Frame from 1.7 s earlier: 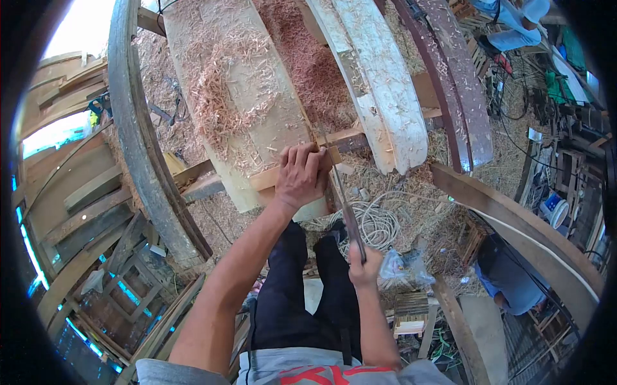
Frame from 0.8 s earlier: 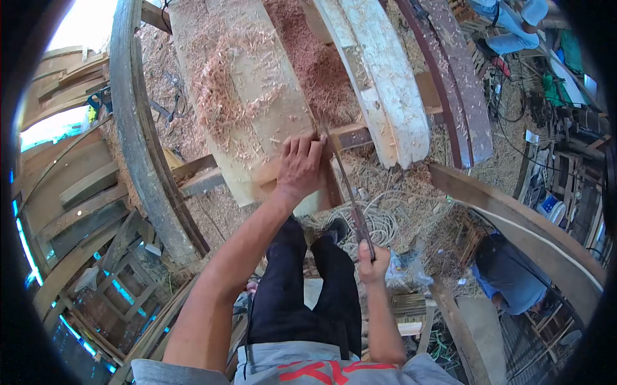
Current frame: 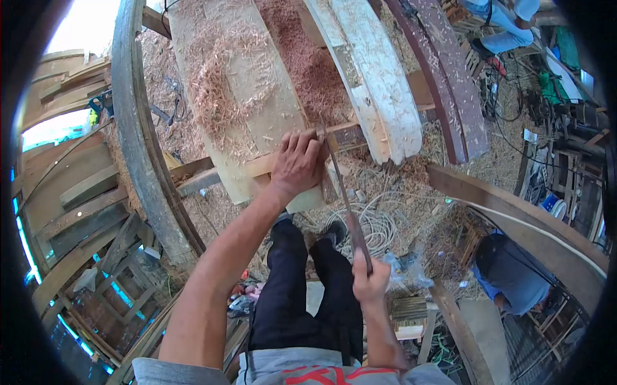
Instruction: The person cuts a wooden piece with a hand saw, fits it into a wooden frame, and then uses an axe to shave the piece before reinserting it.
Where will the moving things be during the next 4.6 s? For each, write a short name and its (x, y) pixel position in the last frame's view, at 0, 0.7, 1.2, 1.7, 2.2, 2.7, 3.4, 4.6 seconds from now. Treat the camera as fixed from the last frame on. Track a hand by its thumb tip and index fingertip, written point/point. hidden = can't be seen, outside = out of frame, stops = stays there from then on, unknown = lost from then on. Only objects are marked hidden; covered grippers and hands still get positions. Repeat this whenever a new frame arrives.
hand saw: (346, 200) (331, 159) (334, 167) (361, 192) (524, 338) hidden outside outside
short light wooden slat: (285, 159) (284, 157) (283, 157) (286, 158) (293, 340) hidden outside outside
left hand: (321, 156)/(320, 139) (318, 157)/(319, 140) (316, 167)/(322, 143) (319, 164)/(320, 143) (289, 324)/(341, 297) unknown
right hand: (355, 244)/(356, 258) (345, 214)/(343, 233) (349, 222)/(345, 240) (369, 247)/(361, 260) (408, 383)/(404, 370) unknown

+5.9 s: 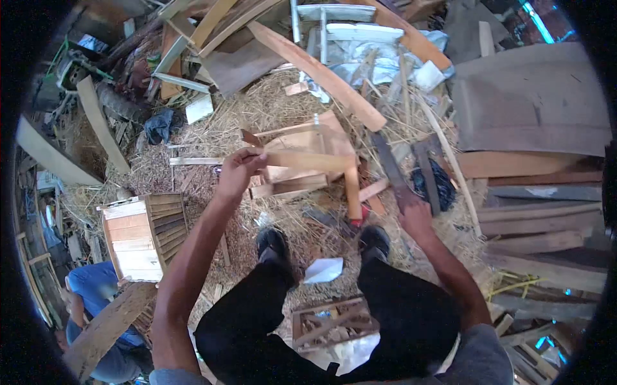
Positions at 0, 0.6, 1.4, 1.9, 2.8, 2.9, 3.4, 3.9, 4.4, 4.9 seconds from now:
hand saw: (393, 171) (350, 184) stops
short light wooden slat: (307, 161) (275, 128) stops
wooden frame: (294, 171) (294, 171) (287, 158) stops
left hand: (265, 156)/(267, 153) (242, 141)/(244, 142) (248, 144)/(239, 124) (251, 140)/(247, 123) (249, 143)/(244, 125) stops
right hand: (396, 212)/(402, 203) (309, 133)/(309, 99) (287, 136)/(285, 115) (290, 136)/(284, 112) (310, 127)/(307, 107) (310, 127)/(307, 108) (310, 129)/(307, 109) (315, 127)/(309, 111) (313, 132)/(310, 112) (309, 130)/(306, 112)

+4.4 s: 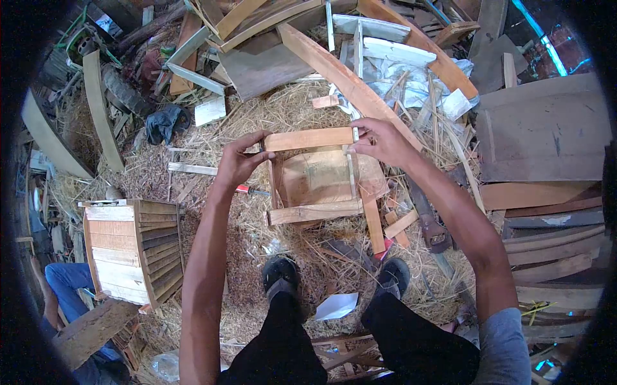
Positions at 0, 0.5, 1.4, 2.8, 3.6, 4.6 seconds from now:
short light wooden slat: (308, 139) (307, 139) (308, 139) (327, 179) (328, 172) (349, 173)
wooden frame: (313, 179) (311, 179) (311, 179) (323, 167) (304, 134) (298, 149)
left hand: (273, 155)/(270, 133) (273, 155)/(267, 131) (271, 156)/(266, 134) (294, 179)/(294, 190) (293, 183)/(294, 179) (327, 225)/(313, 222)
right hand: (353, 149)/(350, 126) (348, 147)/(347, 125) (348, 147)/(348, 124) (354, 163)/(360, 171) (362, 140)/(355, 149) (352, 185)/(352, 164)

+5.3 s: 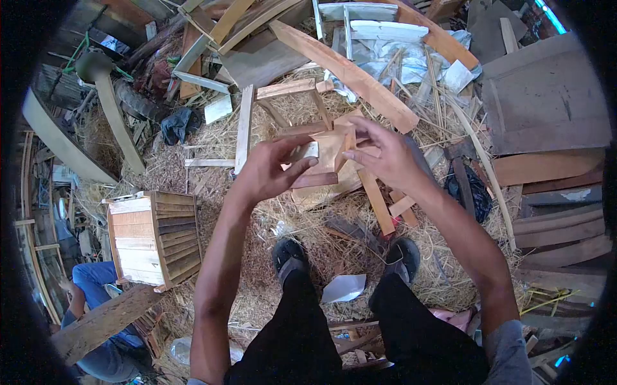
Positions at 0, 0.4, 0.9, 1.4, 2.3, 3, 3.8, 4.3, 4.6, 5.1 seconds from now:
short light wooden slat: (343, 149) (341, 154) (327, 156) (324, 155) (337, 172) (333, 175) stops
wooden frame: (281, 133) (282, 131) (285, 132) (284, 131) (293, 137) (296, 139) stops
left hand: (311, 164)/(308, 137) (310, 157)/(305, 135) (314, 157)/(310, 135) (314, 159)/(310, 133) (329, 180)/(329, 158) (330, 187)/(334, 159) (333, 189)/(329, 164) (336, 190)/(332, 166) stops
right hand: (349, 154)/(351, 121) (341, 160)/(341, 125) (327, 163)/(319, 131) (325, 163)/(315, 132) (332, 182)/(329, 157) (334, 188)/(331, 169) (335, 185)/(331, 167) stops

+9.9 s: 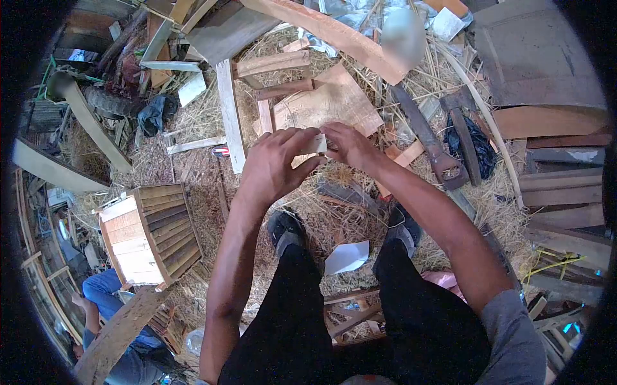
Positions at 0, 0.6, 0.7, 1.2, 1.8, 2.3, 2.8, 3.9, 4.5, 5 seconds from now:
long orange wooden slat: (383, 188) (383, 188) (383, 188) (383, 188) (383, 188) (383, 188) (383, 188) (363, 150) (328, 116) (317, 114)
left hand: (318, 160)/(315, 130) (316, 162)/(315, 129) (317, 159)/(312, 129) (316, 162)/(315, 132) (314, 163)/(312, 136) (313, 163)/(313, 134) (315, 163)/(314, 128) (308, 159)/(289, 116) (317, 158)/(306, 130) (315, 160)/(305, 131)
right hand: (327, 152)/(319, 129) (327, 157)/(320, 121) (322, 158)/(314, 130) (325, 93)/(324, 57) (310, 65)/(295, 44) (310, 64)/(299, 43) (328, 82)/(328, 51) (360, 166)/(365, 149) (322, 105)/(313, 107) (313, 102)/(307, 104)

